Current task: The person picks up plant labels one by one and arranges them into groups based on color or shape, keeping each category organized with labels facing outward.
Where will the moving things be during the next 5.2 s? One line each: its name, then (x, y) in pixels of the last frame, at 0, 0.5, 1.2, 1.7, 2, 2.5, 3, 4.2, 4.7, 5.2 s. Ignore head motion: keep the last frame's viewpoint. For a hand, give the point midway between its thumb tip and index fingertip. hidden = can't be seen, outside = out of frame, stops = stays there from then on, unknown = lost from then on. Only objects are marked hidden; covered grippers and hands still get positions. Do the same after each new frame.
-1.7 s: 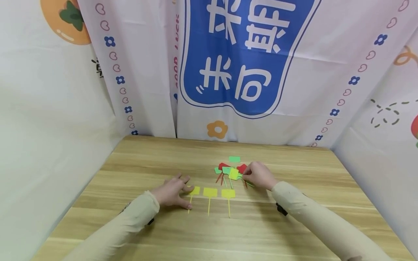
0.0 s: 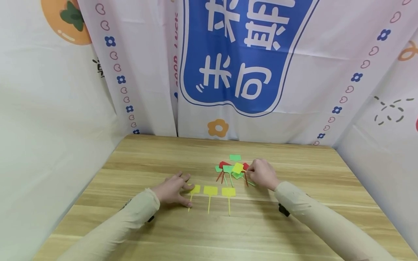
yellow plant label: (238, 168) (242, 167) (244, 162) (247, 165) (247, 170) (247, 177) (248, 190) (245, 194) stops
right hand: (242, 173) (243, 173) (242, 171) (243, 175) (243, 179) (243, 187) (242, 200) (240, 205) stops

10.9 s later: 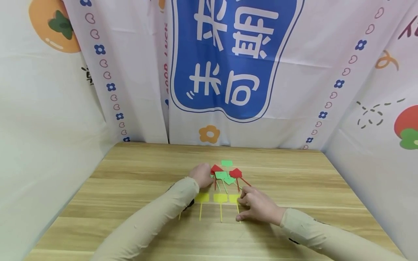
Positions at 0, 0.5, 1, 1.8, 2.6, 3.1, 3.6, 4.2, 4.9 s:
red plant label: (216, 169) (211, 169) (204, 171) (185, 194) (179, 210) (180, 224) (176, 227) (176, 228) (181, 231)
left hand: (205, 180) (200, 175) (189, 183) (168, 212) (165, 234) (164, 245) (159, 248) (165, 244) (183, 191)

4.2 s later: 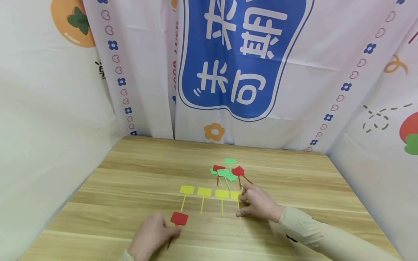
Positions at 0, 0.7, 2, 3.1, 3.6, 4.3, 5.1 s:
left hand: (168, 233) (187, 184) (212, 179) (211, 181) (212, 179) (209, 177) (209, 176)

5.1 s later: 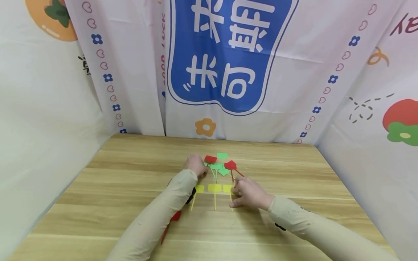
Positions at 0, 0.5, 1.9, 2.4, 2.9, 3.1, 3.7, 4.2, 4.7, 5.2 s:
red plant label: (210, 159) (212, 153) (194, 170) (184, 188) (192, 205) (194, 212) (191, 218) stops
left hand: (201, 172) (200, 165) (183, 191) (176, 211) (183, 232) (185, 239) (183, 242) (183, 241) (184, 232) (181, 205)

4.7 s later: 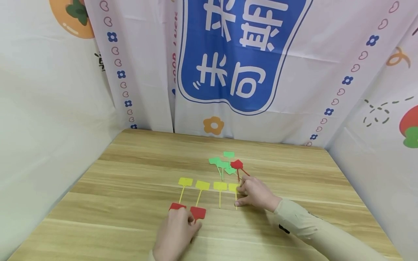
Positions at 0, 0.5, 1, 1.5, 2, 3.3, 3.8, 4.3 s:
left hand: (189, 227) (187, 200) (202, 178) (192, 176) (180, 184) stops
right hand: (230, 199) (232, 201) (233, 201) (231, 198) (231, 196) (240, 176) (240, 171) (240, 175)

